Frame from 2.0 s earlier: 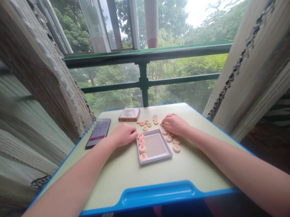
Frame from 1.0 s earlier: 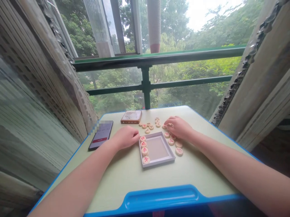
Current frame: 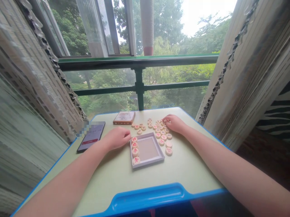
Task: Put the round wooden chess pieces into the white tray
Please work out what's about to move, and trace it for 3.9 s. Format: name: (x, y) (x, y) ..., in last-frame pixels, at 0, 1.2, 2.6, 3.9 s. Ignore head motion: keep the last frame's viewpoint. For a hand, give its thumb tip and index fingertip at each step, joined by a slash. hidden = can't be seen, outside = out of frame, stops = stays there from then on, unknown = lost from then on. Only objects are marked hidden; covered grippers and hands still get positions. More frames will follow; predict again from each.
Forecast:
right hand: (167, 121)/(162, 121) (159, 121)/(158, 122) (162, 123)/(161, 124) (163, 123)/(161, 123)

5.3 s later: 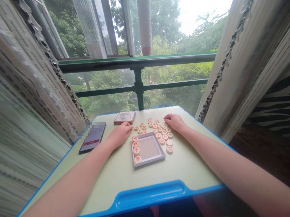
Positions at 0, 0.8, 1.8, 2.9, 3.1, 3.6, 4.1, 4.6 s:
left hand: (132, 129)/(134, 128) (128, 129)/(132, 128) (133, 131)/(133, 130) (129, 134)/(130, 138) (128, 136)/(131, 139) stops
right hand: (166, 119)/(164, 120) (156, 127)/(154, 128) (158, 123)/(156, 124) (158, 127)/(157, 130) (159, 126)/(159, 129) (154, 130)/(156, 134) (154, 133)/(155, 136) (156, 125)/(160, 131)

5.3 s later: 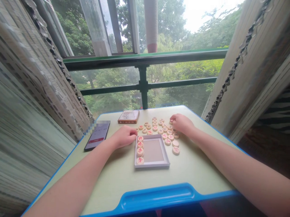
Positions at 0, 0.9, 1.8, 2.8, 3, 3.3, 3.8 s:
right hand: (173, 120)/(170, 120) (170, 120)/(167, 121) (167, 139)/(163, 139) (171, 137)/(168, 136) (172, 138)/(168, 137) (168, 137)/(166, 133) (170, 139)/(166, 136)

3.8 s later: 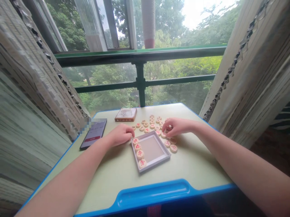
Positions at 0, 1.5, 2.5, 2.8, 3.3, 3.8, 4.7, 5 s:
round wooden chess piece with red horse character: (164, 135) (142, 161) (141, 163) (142, 162) (147, 159) (148, 159) (145, 162) (144, 163)
right hand: (167, 136)/(163, 133) (146, 162)/(140, 160) (144, 167)/(139, 163) (145, 165)/(141, 161) (147, 163)/(141, 160) (149, 158)/(149, 158) (145, 163)/(143, 160) (149, 163)/(141, 161)

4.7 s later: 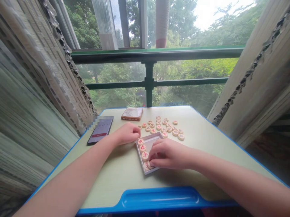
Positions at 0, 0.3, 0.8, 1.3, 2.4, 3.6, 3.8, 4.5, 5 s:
round wooden chess piece with red horse character: (151, 164) (150, 165) (148, 165) (148, 165) (148, 165) (148, 165) (148, 165) (148, 165) (141, 167)
right hand: (152, 165)/(150, 162) (156, 165)/(148, 163) (152, 166)/(149, 164) (156, 164)/(149, 166) (152, 167)/(150, 165) (158, 144)/(154, 141) (163, 143)/(152, 136) (154, 163)/(147, 164) (153, 168)/(145, 171)

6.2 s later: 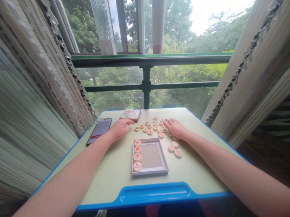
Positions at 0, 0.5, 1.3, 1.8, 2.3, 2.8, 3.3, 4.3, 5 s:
round wooden chess piece: (171, 148) (171, 148) (171, 148) (171, 148) (171, 148) (165, 146) stops
round wooden chess piece: (178, 153) (178, 153) (178, 153) (178, 153) (178, 153) (178, 153) (178, 153) (171, 145) (170, 143)
left hand: (128, 127)/(135, 124) (137, 131)/(139, 131) (136, 130)/(138, 131) (136, 131)/(138, 132) (135, 132)/(136, 134) (135, 132)/(136, 134) (135, 132)/(136, 134) (135, 131)/(136, 132) (135, 130)/(137, 131)
right hand: (164, 124)/(163, 121) (169, 119)/(164, 122) (168, 123)/(169, 126) (168, 126)/(169, 127) (173, 148)/(169, 144) (171, 148)/(168, 145) (172, 147)/(164, 145) (172, 143)/(172, 144) (177, 126)/(172, 125)

